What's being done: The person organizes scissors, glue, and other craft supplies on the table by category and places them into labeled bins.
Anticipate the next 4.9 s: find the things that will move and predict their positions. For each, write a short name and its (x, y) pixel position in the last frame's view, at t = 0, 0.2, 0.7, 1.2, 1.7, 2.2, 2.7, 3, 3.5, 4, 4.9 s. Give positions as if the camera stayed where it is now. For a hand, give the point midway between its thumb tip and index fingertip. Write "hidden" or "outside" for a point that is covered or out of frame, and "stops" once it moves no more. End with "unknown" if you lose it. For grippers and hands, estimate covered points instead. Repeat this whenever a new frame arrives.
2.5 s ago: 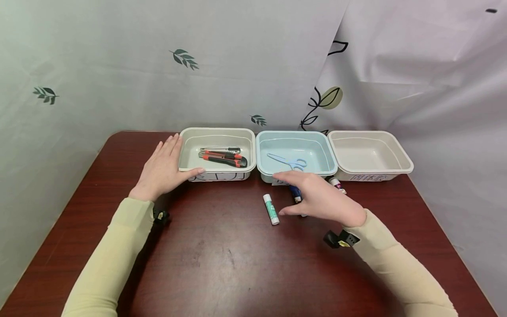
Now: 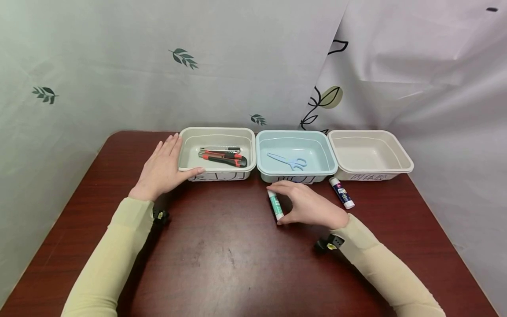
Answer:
green and white glue stick: (276, 205) (277, 203) (286, 195) (302, 181) (323, 167) (340, 158) (351, 149) (355, 149) (346, 160) stops
right hand: (269, 207) (271, 205) (280, 195) (296, 180) (319, 166) (337, 158) (348, 151) (353, 147) (356, 145) (356, 142) (338, 144)

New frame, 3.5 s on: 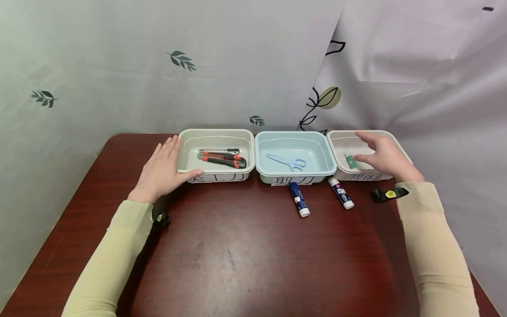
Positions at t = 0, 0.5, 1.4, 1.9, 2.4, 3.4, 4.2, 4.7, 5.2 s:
right hand: (354, 145) (355, 142) (336, 144) (317, 159) (302, 177) (293, 197) stops

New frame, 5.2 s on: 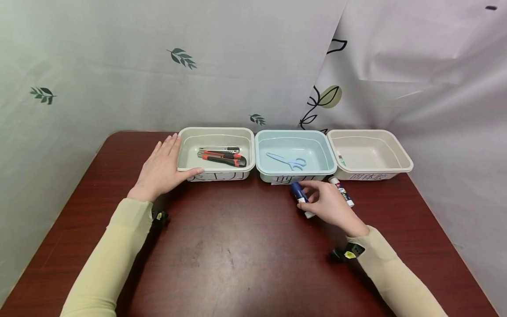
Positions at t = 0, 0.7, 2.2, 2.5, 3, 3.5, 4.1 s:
blue glue stick with blue cap: (302, 199) (305, 195) (333, 177) (339, 173) (350, 162) (356, 155) (361, 149)
right hand: (296, 196) (299, 192) (329, 171) (336, 168) (348, 156) (354, 149) (360, 143)

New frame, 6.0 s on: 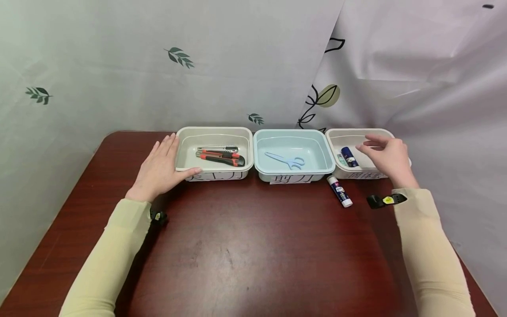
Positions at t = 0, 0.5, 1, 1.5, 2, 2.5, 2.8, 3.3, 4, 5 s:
right hand: (361, 140) (360, 140) (358, 147) (353, 161) (351, 171) (346, 183) (342, 189) (338, 191) stops

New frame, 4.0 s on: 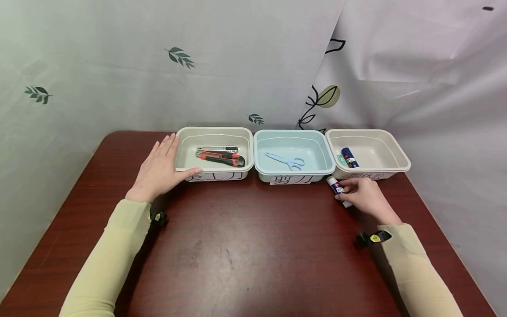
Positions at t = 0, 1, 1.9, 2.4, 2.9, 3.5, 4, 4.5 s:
blue glue stick with white cap: (339, 192) (340, 193) (346, 172) (362, 153) (378, 138) (382, 132) (371, 158) (371, 158)
right hand: (338, 192) (339, 194) (345, 174) (361, 152) (378, 137) (382, 133) (380, 141) unknown

